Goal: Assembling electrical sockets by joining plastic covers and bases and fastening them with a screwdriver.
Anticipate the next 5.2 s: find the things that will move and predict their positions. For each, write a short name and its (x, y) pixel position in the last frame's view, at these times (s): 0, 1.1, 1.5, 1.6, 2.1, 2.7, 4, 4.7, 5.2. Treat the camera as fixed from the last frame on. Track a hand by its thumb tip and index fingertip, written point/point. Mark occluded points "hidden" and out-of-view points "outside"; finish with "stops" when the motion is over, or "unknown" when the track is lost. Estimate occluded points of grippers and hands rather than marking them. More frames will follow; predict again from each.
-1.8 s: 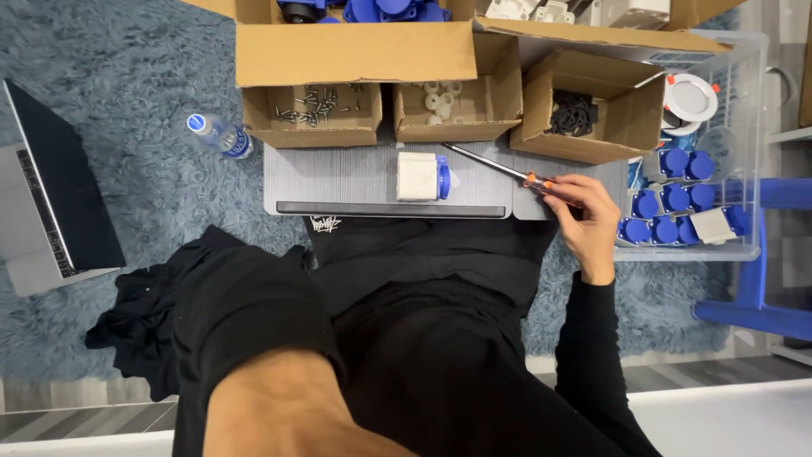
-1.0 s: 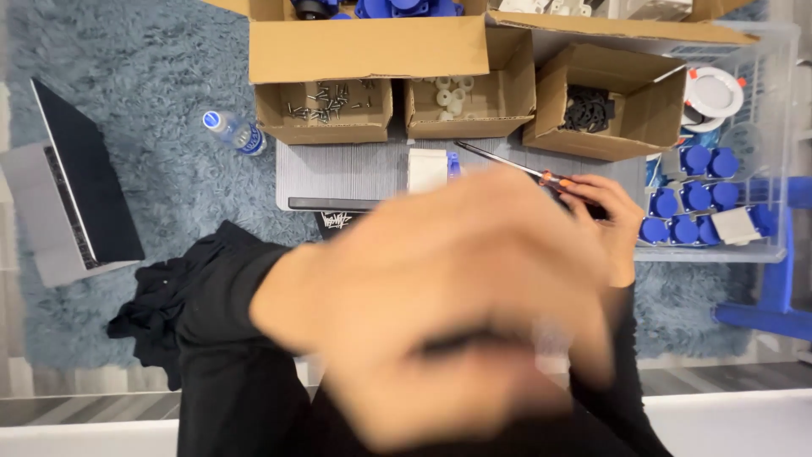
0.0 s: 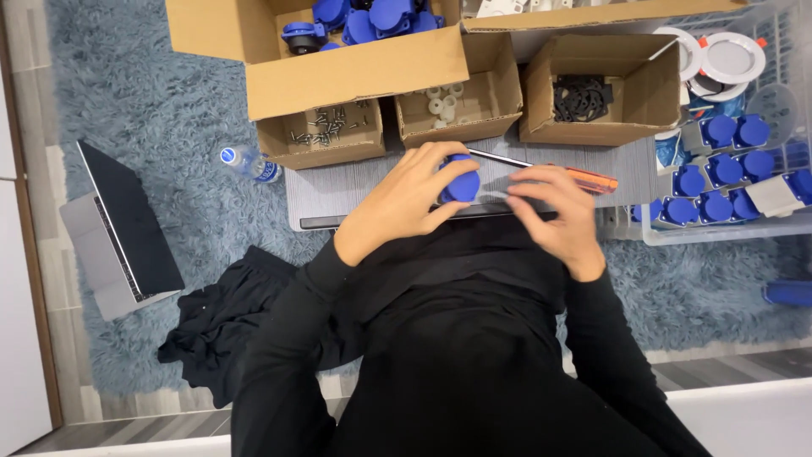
orange-handled screwdriver: (538, 169) (538, 169) (538, 169) (538, 169) (538, 162) (562, 172) (525, 212) (520, 192) (517, 193)
blue socket cover with flip lid: (461, 183) (481, 195) (456, 178) (449, 178) (400, 174) (398, 171) (404, 199) (398, 185) (403, 179)
black rubber gasket: hidden (477, 199) (556, 160) (616, 119) (625, 85) stops
left hand: (463, 205)/(475, 163) (473, 224)/(476, 184) (454, 208)/(443, 167) (439, 207)/(430, 164) (360, 179)/(386, 148) (371, 161)/(404, 145) (403, 171)/(433, 169) (390, 154)/(412, 148) (398, 145)/(430, 149)
right hand: (510, 194)/(511, 190) (491, 185)/(486, 175) (582, 151)/(584, 144) (630, 120)/(644, 105) (527, 167)/(528, 149) (559, 177)/(554, 163) (509, 206)/(495, 198) (515, 194)/(488, 183) (504, 188)/(485, 194)

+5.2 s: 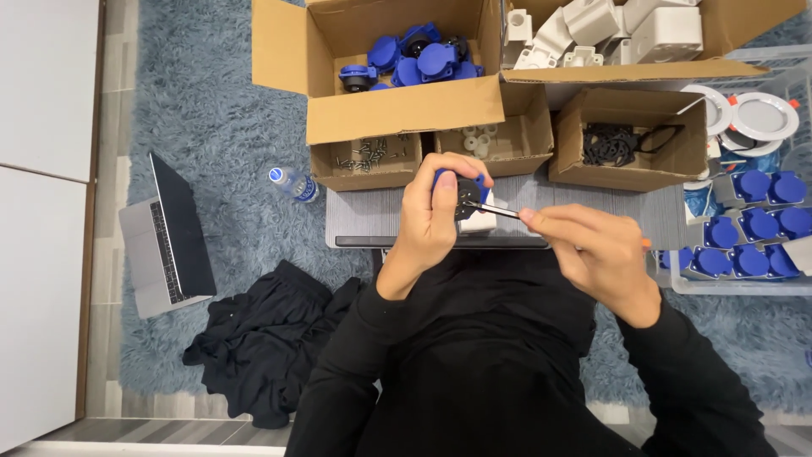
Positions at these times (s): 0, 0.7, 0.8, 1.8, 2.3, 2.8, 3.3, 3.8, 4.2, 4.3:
orange-handled screwdriver: (556, 223) (583, 215) (575, 221) (542, 219) (539, 222) (592, 214) (586, 207) stops
blue socket cover with flip lid: (462, 196) (460, 196) (462, 198) (447, 182) (450, 184) (399, 174) (451, 191) (494, 211) (484, 224) (484, 225)
left hand: (452, 170)/(479, 177) (439, 173)/(466, 179) (446, 175)/(472, 181) (428, 157)/(460, 159) (435, 164)/(463, 166) (423, 186)/(399, 146) (435, 192)/(449, 152) (470, 197)/(502, 170) (459, 195)/(504, 185) (460, 195)/(505, 188)
right hand: (543, 217)/(525, 221) (557, 209)/(522, 199) (545, 217)/(520, 205) (525, 207)/(503, 197) (520, 210)/(498, 204) (565, 203)/(561, 198) (555, 205)/(554, 197) (479, 232)/(495, 184) (513, 245)/(510, 189) (533, 225)/(516, 188)

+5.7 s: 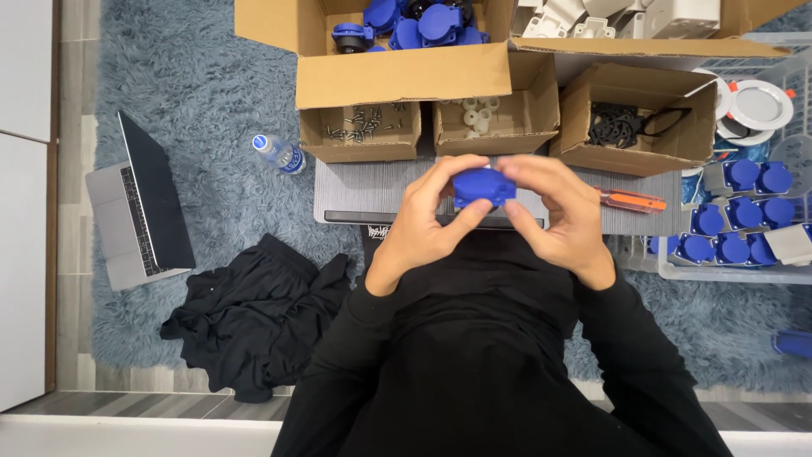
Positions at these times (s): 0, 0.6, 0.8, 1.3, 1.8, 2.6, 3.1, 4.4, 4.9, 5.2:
blue socket cover with flip lid: (482, 189) (479, 189) (484, 186) (486, 191) (486, 191) (453, 130) outside hidden hidden hidden
white plastic socket base: (471, 192) (471, 192) (471, 192) (471, 192) (471, 192) (471, 192) (473, 191) (465, 193) (447, 197) (448, 197)
small translucent plastic strip: (499, 186) (499, 186) (499, 186) (499, 186) (499, 186) (499, 186) hidden (500, 184) (483, 203) (483, 204)
left hand: (490, 205)/(487, 157) (478, 197)/(484, 149) (493, 207)/(494, 157) (492, 210)/(490, 158) (483, 204)/(483, 158) (459, 155)/(458, 105) (396, 91)/(381, 64) (465, 219)/(449, 145) (427, 219)/(439, 145) (424, 217)/(440, 148)
right hand: (504, 199)/(504, 164) (500, 199)/(504, 176) (513, 198)/(510, 158) (511, 203)/(506, 169) (502, 205)/(507, 182) (498, 197)/(503, 161) (455, 212)/(466, 165) (500, 195)/(503, 172) (492, 201)/(489, 198) (492, 203)/(486, 199)

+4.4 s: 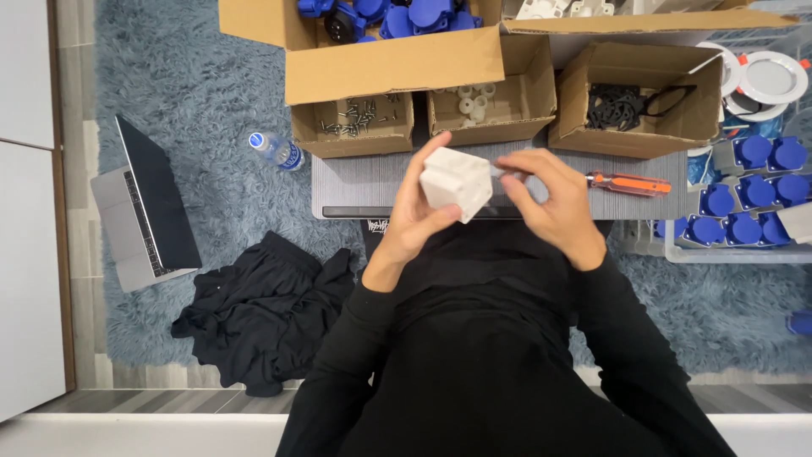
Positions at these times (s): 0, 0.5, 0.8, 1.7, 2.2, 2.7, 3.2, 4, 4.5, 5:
white plastic socket base: (455, 183) (438, 188) (439, 188) (461, 195) (456, 200) (459, 204) stops
small translucent plastic strip: (497, 171) (482, 192) (482, 193) (496, 189) (488, 193) (485, 192) (485, 192) (488, 195) stops
left hand: (461, 209)/(443, 134) (422, 210)/(432, 134) (419, 209)/(434, 137) (451, 211)/(444, 150) (466, 216)/(442, 163) (468, 216)/(447, 166) (468, 215)/(450, 166) (472, 219)/(454, 166) (468, 215)/(451, 164) (467, 214)/(452, 163)
right hand: (497, 183)/(499, 160) (490, 189)/(488, 186) (490, 191)/(485, 187) (501, 190)/(499, 172) (492, 189)/(492, 184) (494, 190)/(490, 184) (494, 193)/(490, 185) stops

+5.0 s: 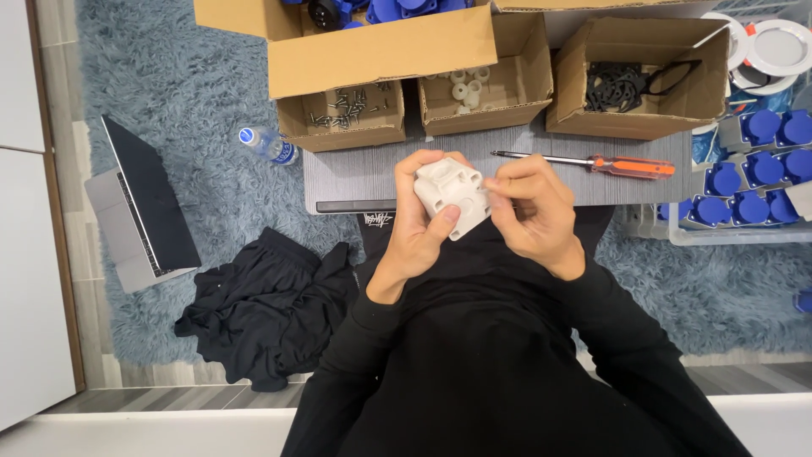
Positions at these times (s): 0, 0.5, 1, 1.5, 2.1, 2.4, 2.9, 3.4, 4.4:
white plastic socket base: (452, 198) (448, 197) (457, 186) (467, 191) (459, 191) (453, 193) (473, 195) (469, 201) (469, 202)
small translucent plastic strip: (481, 189) (476, 190) (516, 179) (500, 188) (503, 189) (495, 189) (496, 176) (480, 178) (480, 181)
left hand: (460, 206)/(442, 153) (460, 210)/(441, 154) (491, 220)/(441, 149) (489, 203)/(464, 161) (483, 200)/(460, 159) (477, 202)/(452, 149) (492, 224)/(471, 148) (493, 216)/(482, 156) (489, 213)/(479, 160)
right hand: (493, 187)/(488, 179) (488, 187)/(485, 179) (511, 184)/(507, 173) (511, 187)/(512, 177) (511, 181)/(509, 175) (504, 182)/(503, 176) (501, 172)/(503, 165) (487, 175)/(483, 170) (490, 179)/(487, 175)

